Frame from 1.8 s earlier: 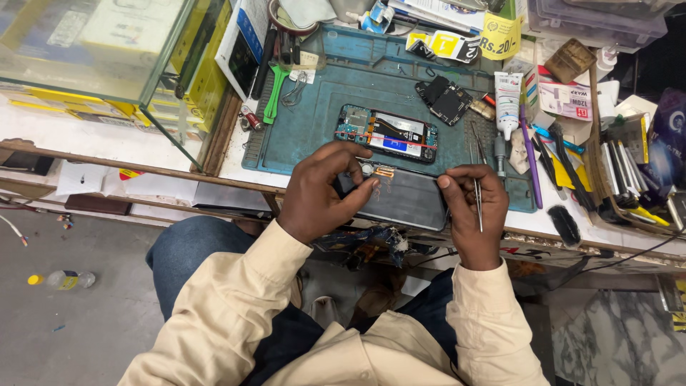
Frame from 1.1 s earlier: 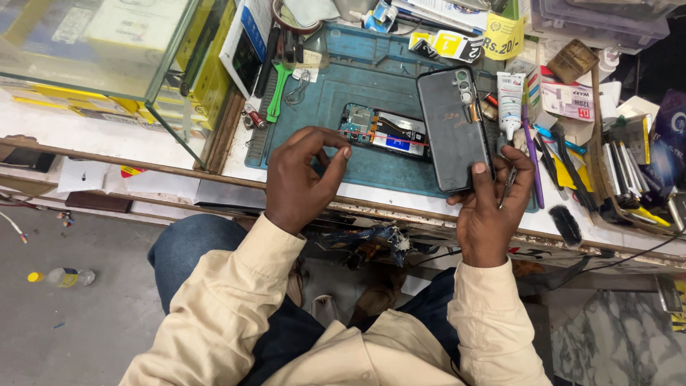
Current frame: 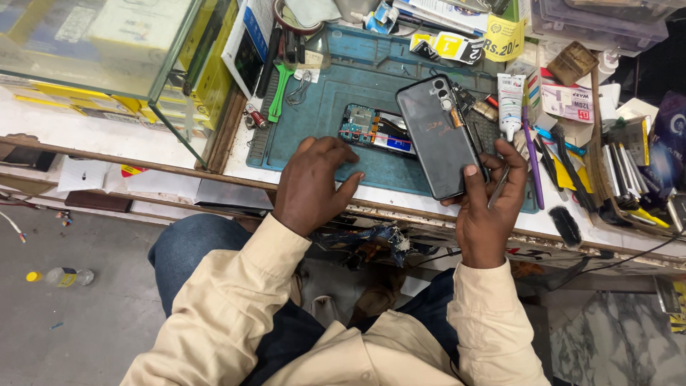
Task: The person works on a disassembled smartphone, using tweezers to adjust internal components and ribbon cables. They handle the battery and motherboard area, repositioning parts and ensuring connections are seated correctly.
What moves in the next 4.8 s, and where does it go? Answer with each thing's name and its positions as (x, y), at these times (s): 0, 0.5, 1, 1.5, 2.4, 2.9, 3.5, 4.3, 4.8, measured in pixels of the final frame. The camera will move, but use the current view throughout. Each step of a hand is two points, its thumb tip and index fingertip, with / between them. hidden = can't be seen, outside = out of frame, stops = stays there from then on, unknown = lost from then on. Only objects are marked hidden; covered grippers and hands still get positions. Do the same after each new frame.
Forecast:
black phone back cover: (442, 136) (422, 145) (417, 151) (458, 169) (480, 164) (433, 162) (411, 87) (368, 67) (374, 60)
opened smartphone with exposed battery: (389, 133) (389, 133) (389, 133) (389, 133) (389, 133) (389, 133) (389, 133) (389, 133) (399, 148)
metal tweezers: (501, 182) (481, 188) (474, 198) (562, 244) (560, 251) (525, 228) (479, 115) (459, 130) (448, 138)
left hand: (357, 176)/(353, 161) (328, 165)/(317, 131) (309, 170)/(312, 141) (359, 201)/(358, 147) (350, 207)/(347, 159) (360, 196)/(337, 133) (361, 199)/(340, 128) (359, 188)/(340, 121) (364, 185)/(341, 114)
right hand: (471, 167)/(502, 142) (448, 175)/(479, 150) (442, 186)/(474, 161) (519, 224)/(564, 193) (529, 232)/(576, 206) (486, 211)/(511, 183) (442, 103)/(466, 80) (377, 89)/(396, 60) (409, 186)/(431, 140)

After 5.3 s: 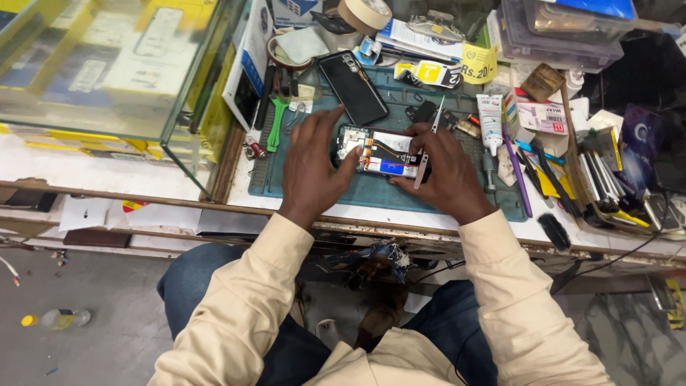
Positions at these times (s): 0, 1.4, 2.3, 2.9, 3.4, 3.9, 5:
opened smartphone with exposed battery: (382, 152) (397, 151) stops
metal tweezers: (430, 143) (465, 143) (467, 145) (461, 142) (457, 143) (459, 143) (446, 131)
left hand: (357, 150)/(338, 107) (369, 129)/(374, 127) (375, 136)/(374, 127) (376, 142)/(374, 128) (377, 130)/(377, 123) (371, 136)/(384, 129) (376, 141)/(381, 128)
right hand: (396, 184)/(415, 149) (442, 146)/(452, 142) (434, 149)/(450, 144) (432, 144)/(439, 135) (430, 143)/(434, 138) (432, 143)/(435, 139) (416, 135)/(420, 133)

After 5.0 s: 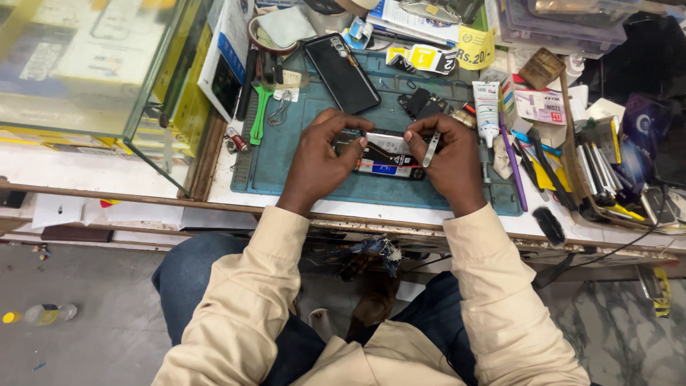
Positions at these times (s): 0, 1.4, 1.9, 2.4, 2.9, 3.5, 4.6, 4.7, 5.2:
metal tweezers: (438, 131) (459, 139) (457, 141) (455, 143) (456, 144) (453, 146) stops
left hand: (363, 143)/(368, 128) (359, 130)/(365, 124) (354, 121)/(360, 121) (359, 121)/(363, 126) (361, 124)/(364, 127) (360, 127)/(363, 128) (371, 134)/(360, 133) (372, 135)/(360, 133) (364, 127)/(359, 132)
right hand: (406, 136)/(410, 133) (423, 144)/(433, 133) (425, 143)/(431, 136) (425, 144)/(430, 137) (426, 144)/(430, 139) (424, 146)/(428, 141) (416, 153)/(424, 142) stops

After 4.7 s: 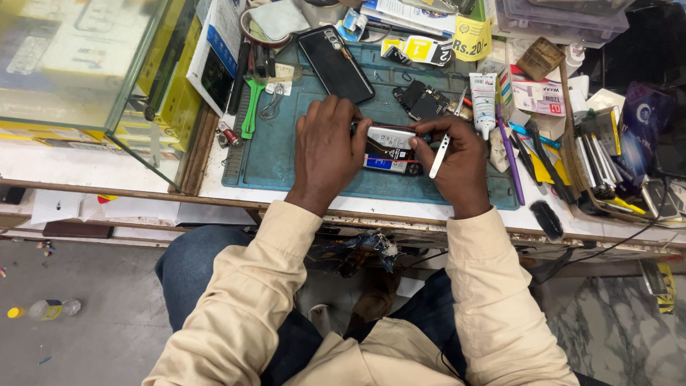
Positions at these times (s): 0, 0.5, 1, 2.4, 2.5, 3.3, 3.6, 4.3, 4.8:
opened smartphone with exposed battery: (376, 148) (376, 148) (376, 149) (376, 150) (375, 150) (366, 150) stops
metal tweezers: (447, 136) (446, 137) (447, 138) (446, 138) (446, 138) (404, 127) (398, 128) (397, 129) (392, 130)
left hand: (367, 123)/(354, 121) (358, 114)/(354, 119) (344, 120)/(357, 115) (353, 122)/(358, 121) (353, 121)/(358, 121) (355, 128)/(354, 125) stops
right hand: (411, 142)/(420, 129) (413, 143)/(420, 131) (411, 144)/(419, 131) (411, 145)/(418, 134) (411, 144)/(418, 133) (372, 132)/(379, 122) (369, 133)/(377, 127) (369, 132)/(375, 128) (362, 132)/(379, 128)

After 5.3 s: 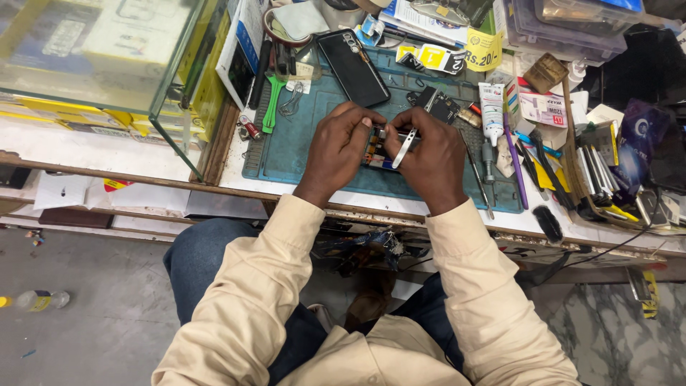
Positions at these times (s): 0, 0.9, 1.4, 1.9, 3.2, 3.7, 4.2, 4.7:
opened smartphone with exposed battery: (382, 147) (383, 150) (383, 152) (385, 153) (390, 155) stops
metal tweezers: (414, 130) (415, 135) (421, 143) (423, 145) (456, 146) (459, 148) (459, 153) (457, 155)
left hand: (366, 119)/(379, 121) (373, 131)/(372, 125) (373, 140)/(372, 133) (380, 142)/(373, 133) (380, 140)/(373, 133) (382, 138)/(373, 132) (406, 147)/(395, 141) (415, 150)/(393, 144)
right hand: (385, 127)/(398, 125) (386, 133)/(396, 131) (394, 139)/(400, 135) (396, 143)/(401, 136) (430, 150)/(438, 146) (430, 145)/(447, 154) (428, 148)/(451, 165) (427, 149)/(450, 166)

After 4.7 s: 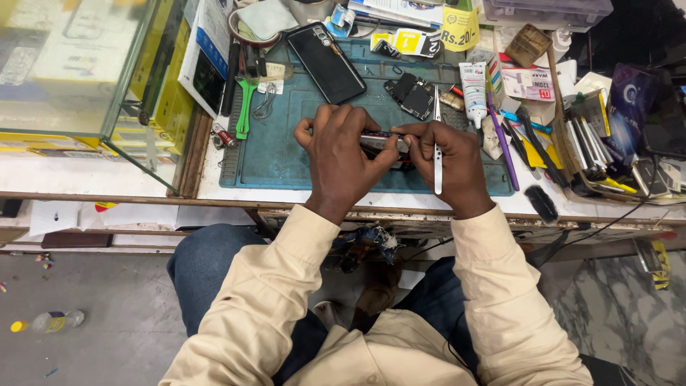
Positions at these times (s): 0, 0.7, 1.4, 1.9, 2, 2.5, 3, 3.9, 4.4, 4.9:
metal tweezers: (437, 142) (451, 141) (452, 139) (449, 139) (448, 139) (442, 135) (458, 152) (451, 145) (484, 164) (442, 155)
right hand: (407, 138)/(431, 153) (419, 141)/(442, 154) (420, 142)/(439, 149) (416, 144)/(437, 148) (416, 145)/(435, 148) (411, 145)/(430, 142) (423, 144)/(434, 137) (416, 137)/(429, 132) (484, 152)/(474, 120) (414, 144)/(419, 125)

